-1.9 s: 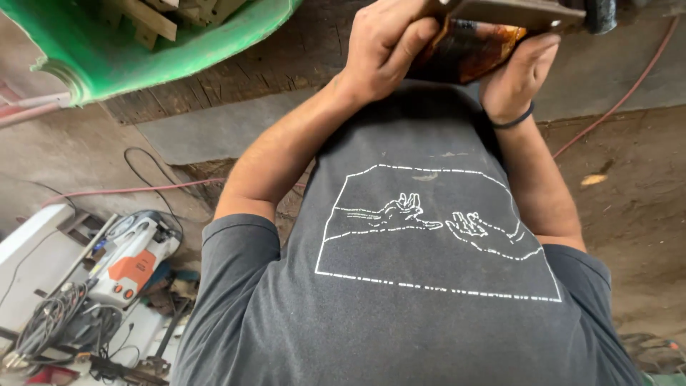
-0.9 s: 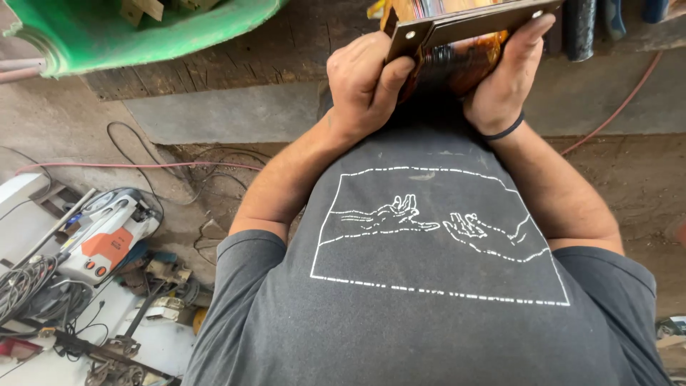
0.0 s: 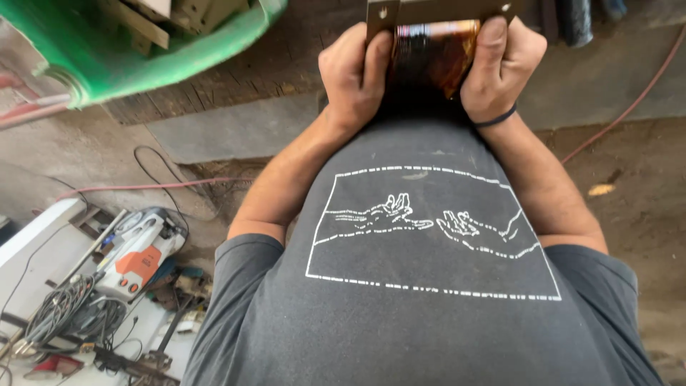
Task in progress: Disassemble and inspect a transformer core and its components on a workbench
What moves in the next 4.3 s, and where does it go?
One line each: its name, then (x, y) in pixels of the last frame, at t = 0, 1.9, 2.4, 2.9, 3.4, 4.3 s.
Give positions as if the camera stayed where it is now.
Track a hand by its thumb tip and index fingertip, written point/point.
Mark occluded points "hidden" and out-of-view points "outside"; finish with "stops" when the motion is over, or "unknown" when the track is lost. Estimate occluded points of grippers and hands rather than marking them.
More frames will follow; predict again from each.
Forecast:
transformer coil with lead wires: (432, 51) (427, 16) (428, 23) (434, 37) (423, 45) (423, 58)
thin stack of steel core plates: (439, 9) (438, 30) (434, 18) (399, 68) (387, 61) (376, 73)
left hand: (380, 33)/(374, 57) (443, 48)/(408, 2) (426, 49)/(421, 2) (402, 17)/(367, 30) (403, 90)/(357, 11) (386, 91)/(354, 21)
right hand: (498, 23)/(499, 58) (435, 53)/outside (425, 63)/outside (495, 12)/outside (460, 36)/(456, 38) (471, 38)/(481, 63)

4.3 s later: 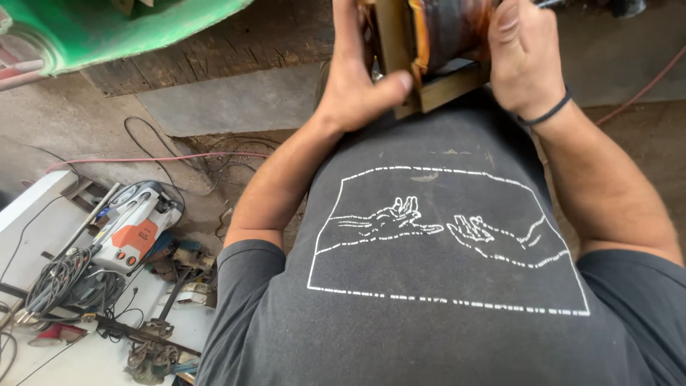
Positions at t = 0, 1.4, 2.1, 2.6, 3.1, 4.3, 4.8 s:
transformer coil with lead wires: (450, 32) (448, 22) (539, 7) outside outside (348, 61) (398, 13)
thin stack of steel core plates: (397, 48) (387, 47) (428, 19) hidden hidden hidden hidden
thin stack of steel core plates: (452, 86) (461, 87) (522, 69) outside outside hidden hidden
left hand: (406, 70)/outside (382, 20)/(387, 4) (395, 3)/(401, 5) unknown
right hand: (510, 10)/(513, 40) outside/(479, 10) (540, 1)/(534, 3) outside outside/(576, 25) unknown

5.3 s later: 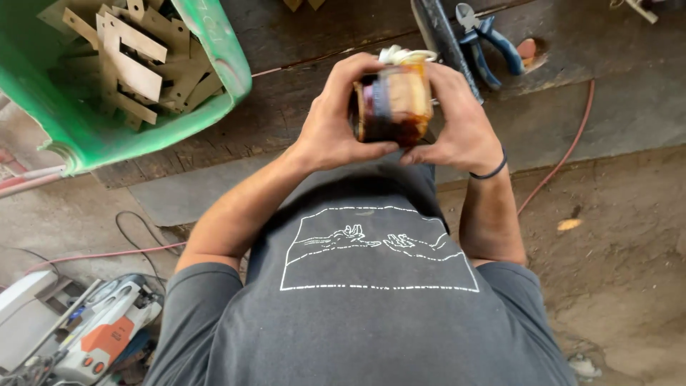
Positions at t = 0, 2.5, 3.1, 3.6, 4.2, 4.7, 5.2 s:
transformer coil with lead wires: (393, 104) hidden outside stops
large pile of steel laminations: hidden outside outside outside outside outside (73, 64)
left hand: (394, 144)/(377, 67) outside outside outside outside (331, 11)/outside (113, 141)/(126, 74)
right hand: (403, 164)/(421, 68) outside outside outside outside outside (83, 183)/outside

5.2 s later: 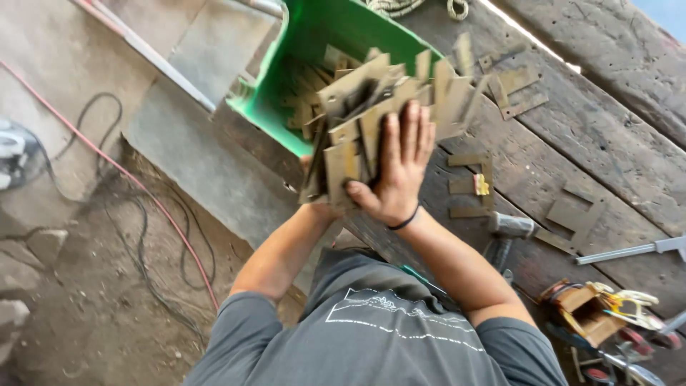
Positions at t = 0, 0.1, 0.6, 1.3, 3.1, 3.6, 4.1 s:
large pile of steel laminations: (370, 123) (351, 107) (348, 91) (376, 111) stops
E-shaped steel lamination: (472, 184) (472, 184) (472, 184) (490, 171) (458, 222) (384, 223) (342, 213)
E-shaped steel lamination: (573, 218) (573, 218) (573, 218) (573, 218) (546, 215) (581, 196) (604, 179)
small yellow insulation scrap: (482, 184) (482, 184) (482, 184) hidden hidden (593, 194) hidden
left hand: (310, 146)/(358, 133) (279, 128)/(335, 116) (305, 68)/(344, 79) (391, 144)/(402, 139) (435, 210)/(440, 199) (367, 230)/(371, 220) (326, 214)/(330, 202)
right hand: (346, 191)/(394, 117) (311, 167)/(358, 95) (320, 97)/(360, 62) (465, 190)/(514, 178) (550, 201)/(575, 210) (564, 200)/(599, 205) (586, 143)/(592, 125)

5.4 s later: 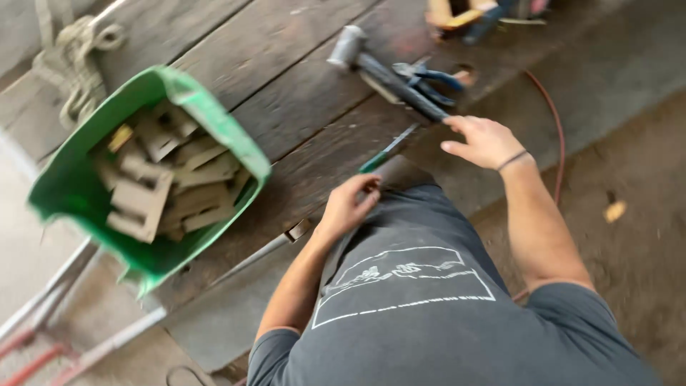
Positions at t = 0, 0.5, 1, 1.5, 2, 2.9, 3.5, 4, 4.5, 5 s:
transformer coil with lead wires: (456, 13) outside outside (466, 27) (446, 55) (356, 127) (395, 131) (418, 71) (371, 95) (344, 118)
brown and red bobbin flange piece: hidden hidden hidden hidden hidden (347, 129) (382, 132) (277, 113) (277, 119) (277, 119)
left hand: (377, 197)/(378, 179) (404, 150)/(399, 135) (449, 67)/(434, 42) (498, 39)/(420, 31) (484, 62)/(411, 59) (362, 143)/(332, 113) (376, 133)/(376, 114) (264, 119)/(262, 113) (389, 115)/(326, 94) (358, 135)/(320, 116)
right hand: (446, 144)/(446, 120) (460, 29)/outside (493, 18)/outside (473, 49)/(482, 39) (452, 78)/(451, 68) (379, 130)/(367, 121) (417, 144)/(412, 129) (448, 75)/(441, 59) (406, 90)/(387, 87) (376, 100)/(366, 126)

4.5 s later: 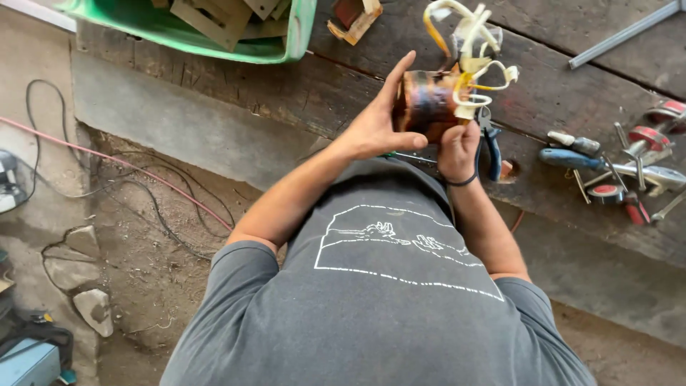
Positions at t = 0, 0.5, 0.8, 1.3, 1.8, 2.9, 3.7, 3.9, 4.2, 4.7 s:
transformer coil with lead wires: (433, 103) (392, 97) (387, 93) (346, 95) (362, 108) (356, 118) (390, 113) (374, 87) (365, 96) (371, 89)
tan bobbin flange piece: hidden (405, 126) (412, 115) hidden hidden (475, 71) stops
left hand: (424, 137)/(406, 53) (386, 117)/(380, 60) (370, 94)/(378, 45) (285, 77)/(355, 29) (347, 122)/(363, 63) (337, 148)/(364, 73) (383, 145)/(387, 79) (381, 115)/(363, 61) (371, 118)/(367, 65) (367, 120)/(369, 84)
right hand: (457, 130)/(450, 107) (431, 114)/(400, 119) (440, 114)/(427, 116) (451, 133)/(472, 115) (383, 118)/(403, 137) (378, 176)/(406, 106) (380, 137)/(413, 96) (384, 127)/(405, 107) (362, 111)/(369, 96) (375, 109)/(382, 99)

